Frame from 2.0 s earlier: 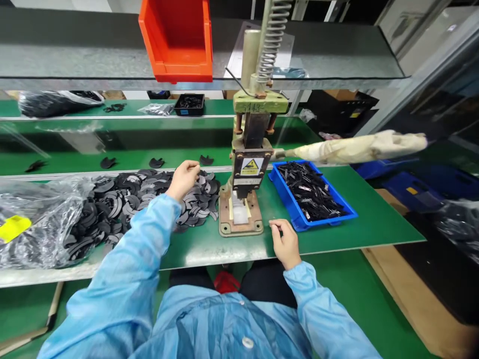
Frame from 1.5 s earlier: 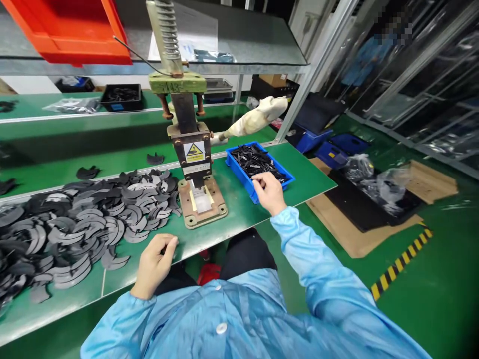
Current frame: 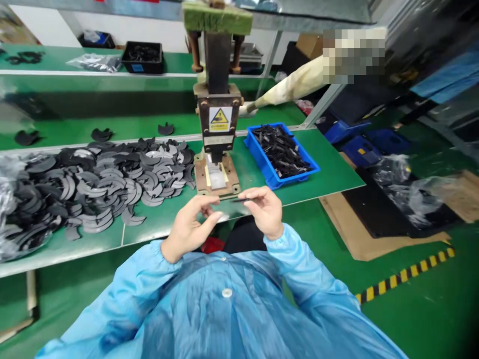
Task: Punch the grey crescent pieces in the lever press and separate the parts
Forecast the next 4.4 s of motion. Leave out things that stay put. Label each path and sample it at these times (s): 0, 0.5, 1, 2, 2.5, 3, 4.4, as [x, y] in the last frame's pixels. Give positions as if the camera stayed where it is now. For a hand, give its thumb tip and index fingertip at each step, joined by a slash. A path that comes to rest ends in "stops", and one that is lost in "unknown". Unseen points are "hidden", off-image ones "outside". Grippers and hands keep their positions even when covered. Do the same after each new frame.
tape-wrapped press lever: [311, 76] [311, 76] [311, 76] [311, 76] [311, 76] [297, 106] [259, 147]
thin black strip: [229, 197] [228, 215] [219, 200] [210, 219] [208, 171] [213, 168] [213, 168]
left hand: [217, 215]/[217, 203] [223, 222]/[224, 216] [217, 210]/[213, 206] [201, 223]/[199, 218] [199, 174]/[202, 172] [208, 172]/[213, 172] [168, 239]/[173, 230]
right hand: [244, 201]/[246, 196] [232, 216]/[231, 209] [234, 207]/[229, 201] [213, 224]/[212, 218] [383, 101]/[342, 78] [304, 100]/[291, 109] [259, 188]/[264, 189]

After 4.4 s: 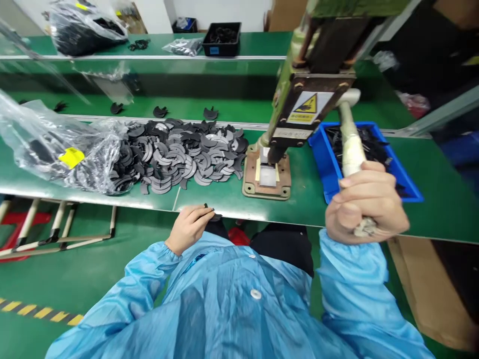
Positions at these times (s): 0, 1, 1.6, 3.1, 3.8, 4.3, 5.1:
grey crescent piece: [207, 208] [263, 162] [268, 168] stops
grey crescent piece: hidden hidden hidden [211, 202] [237, 165] [256, 158] [256, 158]
left hand: [210, 221]/[216, 215] [268, 166]/[261, 163] [227, 206]/[227, 201] [201, 216]/[207, 210] [245, 172]/[236, 173] [262, 162]/[255, 163] [263, 165]/[255, 163]
right hand: [345, 210]/[343, 210] [347, 207]/[342, 212] [345, 206]/[347, 208] [344, 208]/[346, 207] [347, 207]/[345, 210] [348, 208]/[343, 210] [354, 206]/[345, 210]

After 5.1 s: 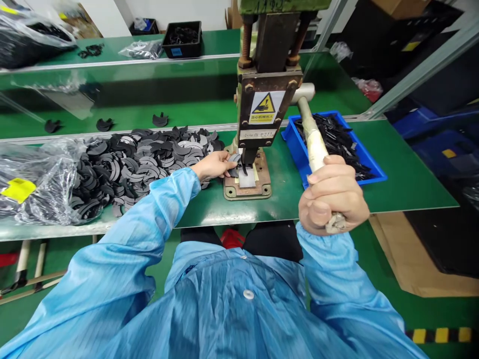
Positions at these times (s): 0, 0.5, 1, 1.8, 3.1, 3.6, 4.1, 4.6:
tape-wrapped press lever: [317, 150] [405, 70] outside stops
thin black strip: [245, 166] [243, 167] [242, 205] [242, 210] [210, 107] hidden hidden hidden
grey crescent piece: [245, 169] [243, 168] [242, 204] [234, 210] [206, 114] stops
grey crescent piece: [234, 159] [233, 166] [219, 200] [230, 207] [206, 114] stops
left hand: [239, 165]/[230, 165] [239, 165]/[232, 169] [236, 202]/[223, 204] [233, 201]/[221, 201] unknown

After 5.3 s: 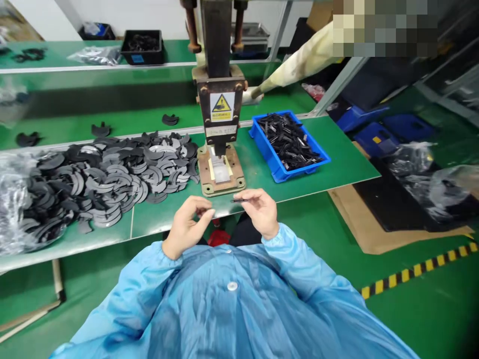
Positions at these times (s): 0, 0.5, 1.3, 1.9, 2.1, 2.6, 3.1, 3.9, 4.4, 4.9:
tape-wrapped press lever: [307, 60] [307, 60] [293, 104] [261, 134] [263, 136] [261, 132] [261, 135] [266, 134] stops
thin black strip: [241, 199] [230, 207] [218, 162] stops
grey crescent piece: hidden hidden hidden hidden hidden hidden [120, 228] [181, 183] [212, 163] [213, 161]
left hand: [212, 211]/[210, 210] [220, 211]/[222, 209] [212, 166]/[218, 164] [198, 195]/[201, 190] [164, 209]/[162, 203] [132, 231]/[116, 219] [135, 237]/[122, 220] [187, 180]/[180, 186] [218, 158]/[210, 161] [220, 162]/[215, 161]
right hand: [242, 203]/[243, 198] [231, 209]/[230, 203] [302, 104]/[290, 121] [261, 173]/[262, 173] [261, 176]/[262, 176] [262, 175]/[269, 173] [258, 177]/[267, 174] [262, 174]/[265, 175] stops

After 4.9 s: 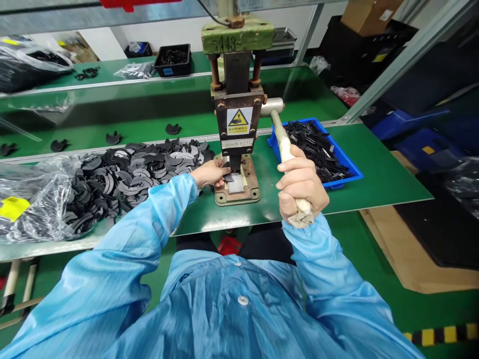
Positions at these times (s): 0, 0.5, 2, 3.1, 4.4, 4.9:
tape-wrapped press lever: [286, 150] [279, 150] [280, 151] [281, 150] [359, 60] [359, 60]
thin black strip: [234, 173] [234, 173] [234, 173] [234, 173] [234, 201] [233, 206]
grey crescent piece: [227, 171] [230, 175] [230, 175] [230, 175] [229, 203] [226, 209]
grey crescent piece: hidden hidden [219, 168] [220, 169] [207, 203] [207, 208]
left hand: [234, 172]/[229, 170] [200, 212]/[202, 206] [225, 170]/[218, 172] [229, 172]/[219, 173] [220, 203]/[206, 209] [222, 208]/[208, 211]
right hand: [280, 195]/[280, 196] [277, 194]/[281, 192] [278, 194]/[280, 194] [279, 194]/[281, 195] [222, 210]/[226, 201] [227, 213]/[224, 207]

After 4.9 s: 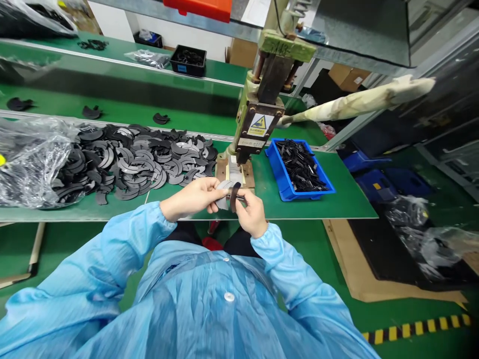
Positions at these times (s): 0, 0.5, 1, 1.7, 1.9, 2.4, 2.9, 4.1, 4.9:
thin black strip: [237, 196] [234, 198] [212, 149] [218, 124] hidden hidden hidden hidden hidden
grey crescent piece: [234, 196] [229, 197] [213, 149] [215, 125] stops
grey crescent piece: [224, 190] [227, 190] [212, 146] [215, 125] stops
thin black strip: hidden hidden hidden hidden hidden [321, 174] [314, 172] [234, 205] [233, 204]
left hand: [235, 193]/[219, 196] [234, 194]/[224, 189] [216, 143]/[208, 147] [208, 114]/[208, 122] [214, 157]/[213, 169] [221, 198]/[216, 207] [223, 198]/[218, 208] [236, 210]/[235, 206] [238, 207]/[229, 206]
right hand: [234, 200]/[231, 196] [234, 204]/[232, 202] [264, 191]/[263, 185] [266, 191]/[259, 189] [265, 196]/[258, 195] [320, 175]/[322, 174] [311, 171]/[318, 169] [244, 205]/[240, 196] [236, 207]/[232, 203]

